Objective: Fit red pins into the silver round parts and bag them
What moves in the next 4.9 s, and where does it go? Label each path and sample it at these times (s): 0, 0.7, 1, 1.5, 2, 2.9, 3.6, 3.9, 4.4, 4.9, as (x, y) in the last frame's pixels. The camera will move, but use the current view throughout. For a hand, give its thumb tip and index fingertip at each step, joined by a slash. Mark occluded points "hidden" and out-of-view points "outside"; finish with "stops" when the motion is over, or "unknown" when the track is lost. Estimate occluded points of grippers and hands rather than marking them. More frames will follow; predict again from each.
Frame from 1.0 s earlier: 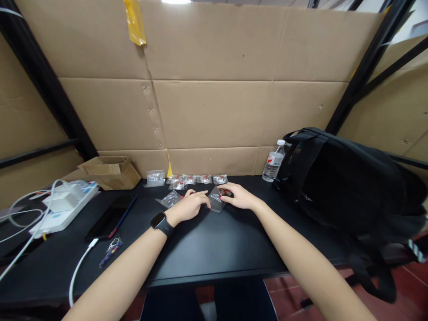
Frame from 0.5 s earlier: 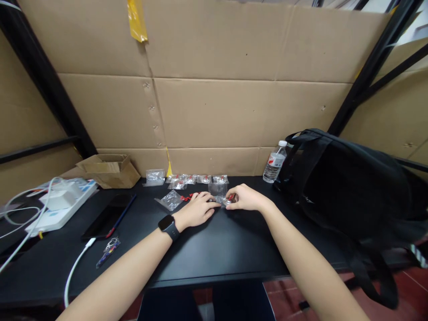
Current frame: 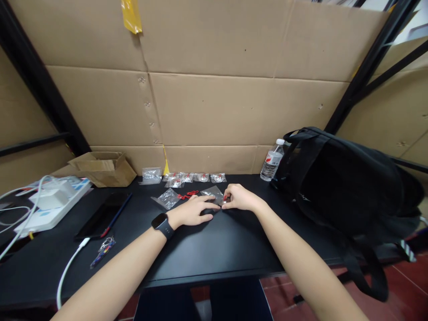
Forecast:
small clear plastic bag: (213, 195) (215, 199) (216, 201) (221, 198) (215, 198) (214, 195) (201, 183) (195, 178) (191, 181) (191, 181)
small clear plastic bag: (166, 199) (166, 199) (166, 199) (166, 199) (166, 199) (166, 199) (166, 199) (166, 199) (170, 181) (213, 198)
pair of silver discs with red pins: (226, 199) (215, 191) (213, 192) (215, 192) (213, 194) (214, 195) (204, 182) (195, 178) (190, 181) (190, 181)
silver round disc: hidden hidden hidden hidden hidden hidden hidden hidden (211, 174) (240, 190)
left hand: (212, 217)/(222, 209) (210, 219)/(221, 212) (206, 207)/(214, 198) (212, 203)/(213, 203) (206, 202)/(208, 203) (209, 201)/(209, 200) (189, 183)/(190, 178) (161, 210)/(171, 198) (175, 182)/(177, 183) (213, 204)/(220, 196)
right hand: (223, 208)/(225, 202) (216, 196)/(218, 191) (224, 194)/(221, 192) (233, 194)/(222, 195) (219, 200)/(218, 199) (223, 196)/(215, 191) (209, 183)/(209, 182) (200, 176)/(200, 175) (210, 178)/(208, 172) (239, 196)/(237, 182)

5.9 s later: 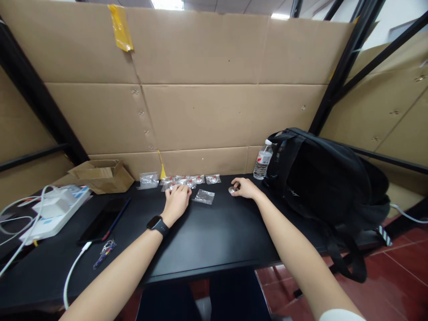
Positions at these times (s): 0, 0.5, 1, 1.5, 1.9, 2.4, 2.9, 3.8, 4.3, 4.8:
silver round disc: (233, 189) (221, 183) (202, 191) (200, 195) (201, 195) (202, 197) (209, 221) stops
silver round disc: hidden hidden (230, 189) (230, 189) (230, 189) (230, 189) (230, 189) (230, 188) (204, 188) (201, 190)
small red pin: hidden (194, 190) (198, 193) (198, 195) (200, 195) (205, 198) (211, 215) stops
small red pin: hidden hidden hidden hidden hidden hidden hidden (184, 193) (200, 191) (200, 193)
left hand: (190, 192)/(191, 194) (193, 191)/(194, 190) (198, 193)/(201, 195) (199, 194)/(200, 196) (198, 195)/(200, 196) (194, 191)/(196, 191) (180, 192)/(184, 194) (184, 191)/(182, 193) (200, 194)/(199, 193) (201, 194)/(202, 194)
right hand: (233, 195)/(231, 185) (222, 190)/(221, 180) (202, 201)/(203, 186) (201, 202)/(201, 187) (203, 197)/(203, 192) (205, 199)/(207, 202) (214, 208)/(214, 209) (231, 193)/(229, 186) (206, 197)/(206, 185) (202, 199)/(203, 186)

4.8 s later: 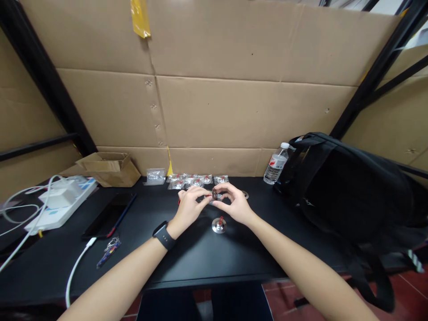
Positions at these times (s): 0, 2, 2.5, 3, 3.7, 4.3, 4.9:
silver round disc: (219, 226) (219, 226) (219, 226) (219, 226) (219, 226) (214, 225) (217, 193)
silver round disc: (215, 194) (231, 210) (235, 218) (235, 218) (237, 216) (236, 215) (221, 193)
small red pin: (221, 221) (221, 221) (221, 221) hidden hidden (215, 219) (213, 193)
small red pin: (211, 195) (231, 207) (237, 214) (236, 213) (239, 210) (237, 210) (223, 193)
right hand: (214, 203)/(215, 189) (235, 205)/(235, 207) (238, 212)/(238, 213) (237, 220)/(232, 214) (240, 214)/(237, 213) (240, 212)/(239, 214) (223, 193)/(224, 193)

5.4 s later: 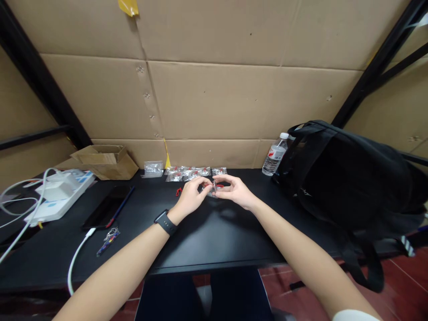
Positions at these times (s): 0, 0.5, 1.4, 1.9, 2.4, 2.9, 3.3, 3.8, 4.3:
small clear plastic bag: (213, 193) (215, 192) (219, 193) (219, 194) (219, 192) (219, 193) (219, 193) (223, 197) (223, 198)
silver round disc: (213, 186) (227, 187) (234, 191) (233, 192) (234, 198) (231, 198) (226, 199) (221, 189) (220, 193)
silver round disc: (215, 186) (229, 187) (236, 189) (235, 190) (234, 197) (232, 197) (227, 198) (222, 188) (222, 193)
small red pin: (219, 186) (231, 188) (237, 186) (235, 188) (232, 194) (231, 195) (226, 197) hidden hidden
left hand: (211, 186)/(212, 187) (208, 197)/(212, 200) (216, 208)/(221, 201) (216, 211)/(223, 205) (217, 216)/(227, 208) (217, 216)/(226, 207) (217, 217)/(226, 208) (216, 216)/(225, 211) (214, 201)/(216, 199)
right hand: (216, 195)/(213, 179) (224, 195)/(220, 182) (233, 198)/(232, 191) (232, 198)/(232, 191) (232, 208)/(234, 200) (230, 203)/(234, 199) (229, 205)/(230, 202) (223, 192)/(225, 190) (228, 201)/(223, 195)

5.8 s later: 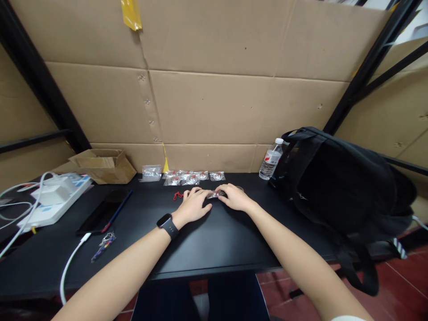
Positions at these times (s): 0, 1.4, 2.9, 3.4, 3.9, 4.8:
small clear plastic bag: (213, 195) (209, 186) (207, 182) stops
silver round disc: (213, 195) (209, 186) (207, 182) stops
silver round disc: (215, 195) (210, 186) (208, 182) stops
silver round disc: hidden (239, 190) (229, 183) (211, 187) stops
small red pin: hidden hidden (198, 185) (208, 188) stops
left hand: (211, 205)/(214, 194) (212, 205)/(213, 193) (197, 185)/(198, 187) (209, 190)/(211, 190) stops
right hand: (220, 196)/(215, 193) (213, 198)/(210, 190) (228, 188)/(226, 180) (212, 197)/(211, 182) (210, 198)/(211, 184) (213, 191)/(212, 191)

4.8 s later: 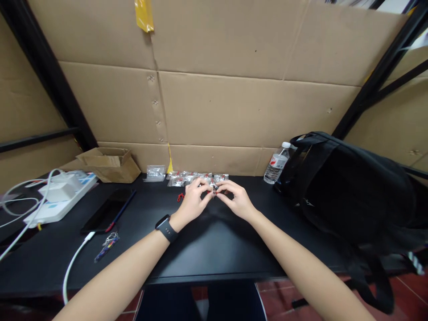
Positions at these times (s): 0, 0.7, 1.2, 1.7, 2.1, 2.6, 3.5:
silver round disc: (215, 190) (214, 199) (218, 208) stops
silver round disc: hidden hidden (239, 196) (239, 196) (220, 190) (214, 194) (214, 192)
small red pin: (214, 191) (215, 201) (219, 207) stops
small red pin: hidden hidden (192, 199) (204, 193) (213, 191) (213, 194) hidden
left hand: (213, 192)/(213, 193) (209, 201)/(213, 193) (191, 198)/(192, 201) (203, 194)/(204, 193) (211, 192)/(211, 194) (212, 193)/(213, 195) (211, 194)/(215, 195)
right hand: (218, 195)/(217, 194) (220, 197)/(219, 198) (236, 206)/(232, 194) (239, 203)/(234, 194) (220, 198)/(219, 185) (214, 203)/(215, 191) (216, 198)/(217, 192)

